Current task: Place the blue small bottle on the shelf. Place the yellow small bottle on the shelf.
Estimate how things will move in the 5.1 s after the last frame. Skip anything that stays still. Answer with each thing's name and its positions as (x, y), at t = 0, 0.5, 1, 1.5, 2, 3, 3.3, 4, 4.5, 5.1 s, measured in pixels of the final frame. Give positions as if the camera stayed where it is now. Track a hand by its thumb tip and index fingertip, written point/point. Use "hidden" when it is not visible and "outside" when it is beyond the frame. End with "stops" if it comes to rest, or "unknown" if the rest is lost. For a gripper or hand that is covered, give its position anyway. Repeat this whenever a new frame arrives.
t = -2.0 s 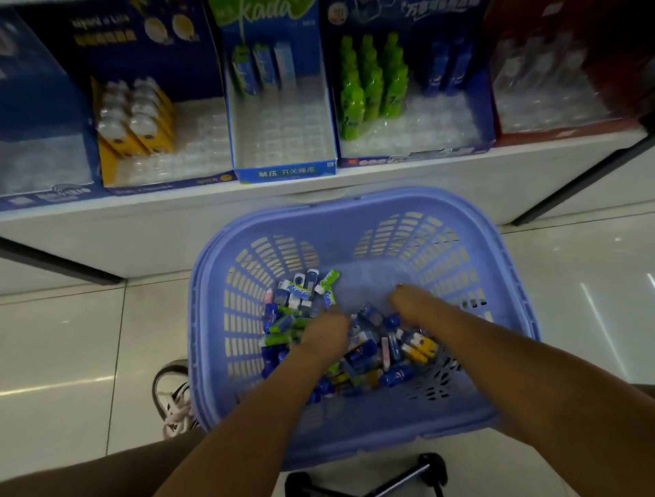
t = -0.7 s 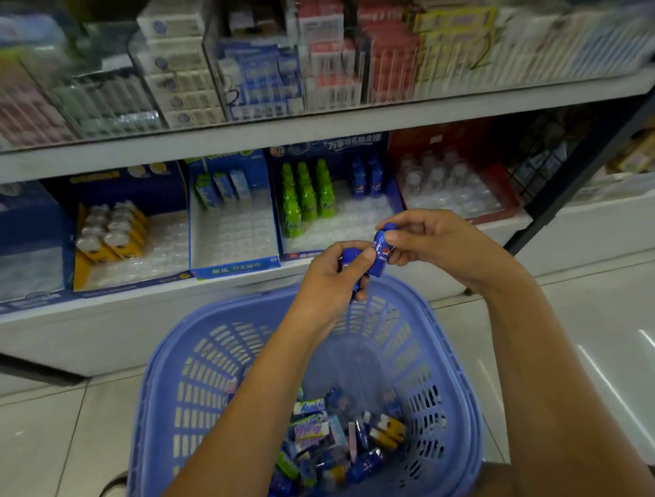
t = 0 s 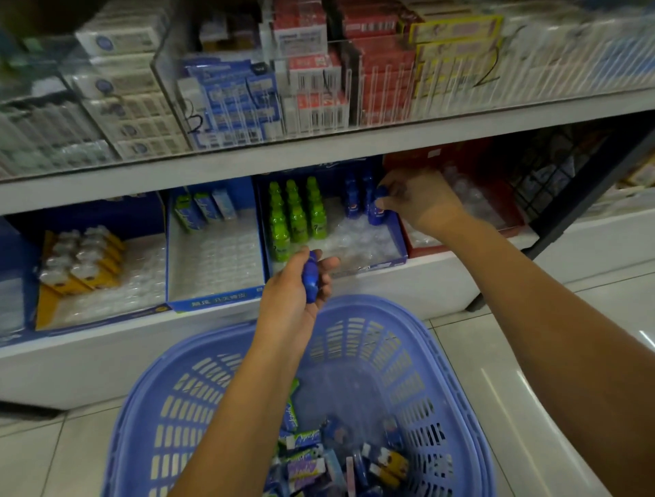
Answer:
small blue bottle: (311, 277) (330, 256) (328, 240) (358, 207) (358, 215) stops
small yellow bottle with white top: (390, 459) (390, 459) (390, 459) (390, 459) (390, 459) hidden hidden (284, 376) (90, 281) (50, 293)
small yellow bottle with white top: (382, 473) (382, 473) (382, 473) (382, 473) (382, 473) hidden hidden (282, 346) (33, 337) outside
left hand: (308, 250)/(323, 255) (308, 249)/(325, 252) (306, 237)/(332, 242) (360, 287)/(352, 250) (361, 285)/(353, 253) (298, 488)/(285, 493) (299, 461)/(298, 468) (276, 373)/(282, 374) (34, 332)/(51, 332) outside
right hand: (378, 201)/(379, 188) (377, 198)/(381, 178) (332, 245)/(324, 220) (359, 209)/(356, 187) (357, 219)/(353, 195) (373, 465)/(375, 458) (384, 475)/(388, 467) (270, 356)/(284, 362) (98, 277)/(101, 263) (51, 290)/(55, 277)

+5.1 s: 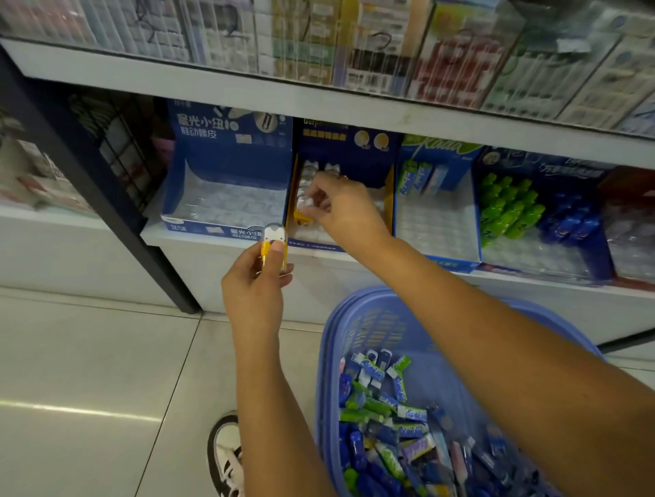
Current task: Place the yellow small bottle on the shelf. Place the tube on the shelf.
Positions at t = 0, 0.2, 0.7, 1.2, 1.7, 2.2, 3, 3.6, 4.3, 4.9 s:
small yellow bottle with white top: (273, 247) (269, 253) (320, 213) (328, 214) stops
green and blue tube: hidden hidden hidden hidden hidden hidden (480, 370) (490, 221) (426, 177) (423, 183)
green and blue tube: hidden hidden hidden hidden hidden hidden (430, 380) (432, 230) (386, 232) (393, 232)
left hand: (272, 239)/(277, 237) (269, 243)/(273, 240) (312, 227)/(305, 210) (326, 251)/(325, 236) (380, 286)/(387, 300) (381, 395)/(381, 390) (427, 387)/(414, 389) (430, 238)/(433, 238) (391, 235)/(393, 231) (397, 229)/(398, 226)
right hand: (305, 207)/(309, 197) (305, 208)/(310, 201) (327, 208)/(333, 194) (330, 213)/(333, 198) (397, 322)/(402, 321) (419, 414)/(414, 409) (476, 372)/(466, 351) (493, 222)/(490, 208) (432, 169)/(431, 162) (426, 176)/(425, 171)

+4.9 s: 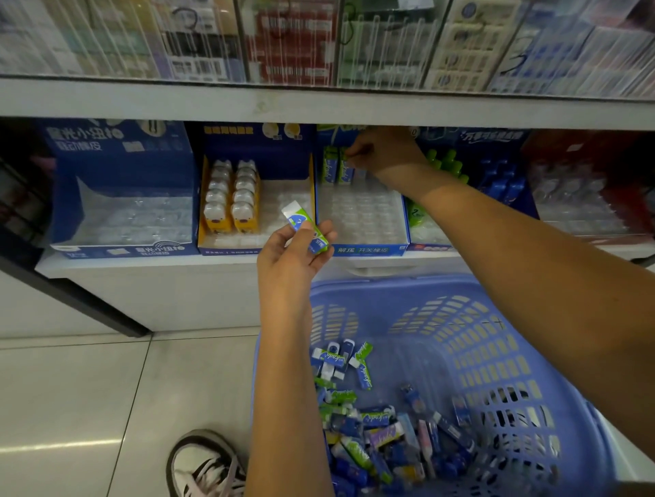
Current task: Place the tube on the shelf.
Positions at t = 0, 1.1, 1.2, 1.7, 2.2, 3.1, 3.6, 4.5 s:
green and blue tube: (306, 227) (331, 165) (329, 166) (331, 173) stops
purple and yellow tube: (386, 434) (386, 434) (386, 434) (386, 434) (386, 434) (406, 352) (495, 191) (379, 164)
small blue bottle with gray top: hidden hidden hidden hidden hidden (368, 369) (407, 265) (368, 240)
left hand: (308, 224)/(312, 220) (368, 254)/(348, 220) (370, 254)/(348, 220) (364, 241)/(359, 226) (349, 425)/(350, 409) (383, 350)/(376, 362) (412, 231)/(423, 256) (375, 245)/(387, 237)
right hand: (348, 160)/(348, 155) (342, 162)/(344, 155) (338, 164)/(338, 160) (339, 171)/(336, 160) (404, 426)/(396, 415) (409, 352)/(397, 340) (505, 191)/(521, 182) (387, 145)/(383, 144)

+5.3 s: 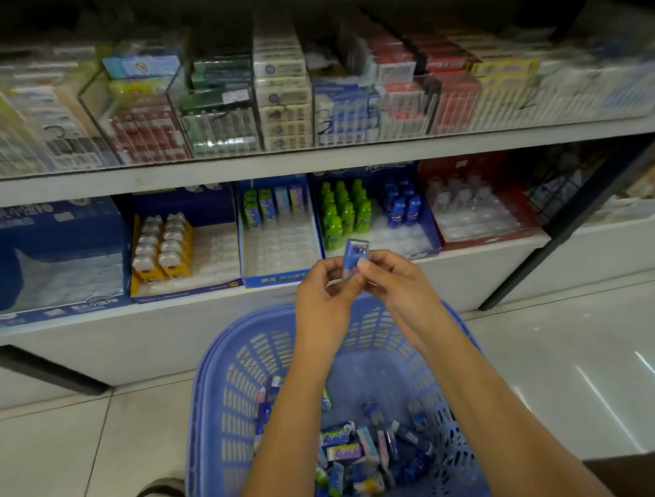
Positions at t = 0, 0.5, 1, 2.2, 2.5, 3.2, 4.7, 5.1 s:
small blue bottle with gray top: (354, 258) (435, 209) (353, 197) (206, 216) (198, 216) (202, 221) stops
green and blue tube: hidden hidden hidden hidden hidden hidden (369, 374) (347, 323)
left hand: (363, 270)/(354, 259) (376, 292)/(364, 252) (329, 258)/(323, 236) (220, 298)/(201, 268) (220, 296)/(200, 267) (232, 286)/(238, 295) (311, 419)/(304, 409) (320, 357)/(318, 357)
right hand: (358, 262)/(355, 260) (435, 215)/(437, 202) (357, 194)/(357, 180) (205, 206)/(216, 207) (194, 197)/(202, 205) (220, 239)/(229, 242) (372, 377)/(370, 372) (354, 324)/(352, 311)

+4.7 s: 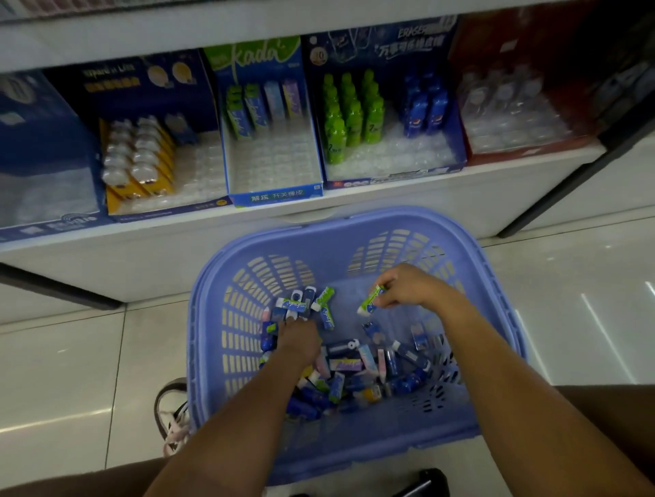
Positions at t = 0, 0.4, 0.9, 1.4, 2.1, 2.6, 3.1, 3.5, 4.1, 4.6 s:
green and blue tube: (372, 299) (348, 248) (258, 105) (254, 107) (257, 116) stops
green and blue tube: hidden (313, 276) (208, 207) (211, 201) (220, 185) (240, 113) (237, 117) (240, 129) stops
left hand: (314, 337)/(307, 328) (320, 282)/(319, 282) (195, 193)/(219, 187) (201, 194)/(220, 193) (224, 181)/(220, 176) (271, 211)/(257, 175) (269, 209)/(259, 176) (261, 200)/(261, 182) (322, 361)/(314, 364) (340, 385)/(327, 378)
right hand: (374, 302)/(373, 297) (356, 248)/(355, 234) (264, 96)/(267, 84) (261, 94)/(264, 85) (220, 170)/(214, 162) (245, 111)/(250, 98) (240, 113)/(245, 104) (247, 132)/(246, 119) (366, 331)/(362, 326) (368, 356)/(366, 344)

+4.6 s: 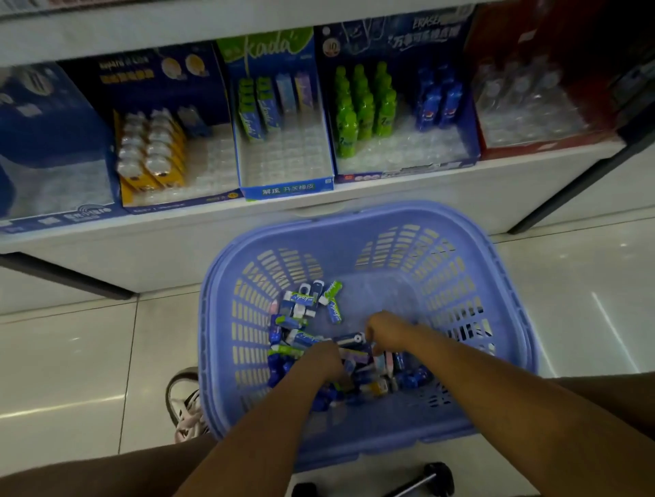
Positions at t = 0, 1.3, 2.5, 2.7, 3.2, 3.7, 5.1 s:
green and blue tube: hidden (251, 166) (293, 107) (277, 103) (270, 115) (269, 120) (269, 120)
purple and yellow tube: (353, 355) (353, 355) (353, 355) (353, 355) (353, 355) (353, 355) (342, 303)
left hand: (347, 378)/(334, 371) (247, 170)/(250, 179) (284, 179)/(273, 151) (291, 196)/(275, 163) (293, 193)/(275, 161) (286, 186)/(297, 200) (347, 312)/(335, 316)
right hand: (375, 351)/(373, 338) (285, 77)/(286, 73) (298, 117)/(293, 107) (281, 103)/(283, 87) (271, 108)/(274, 96) (291, 153)/(299, 149) (381, 272)/(375, 276)

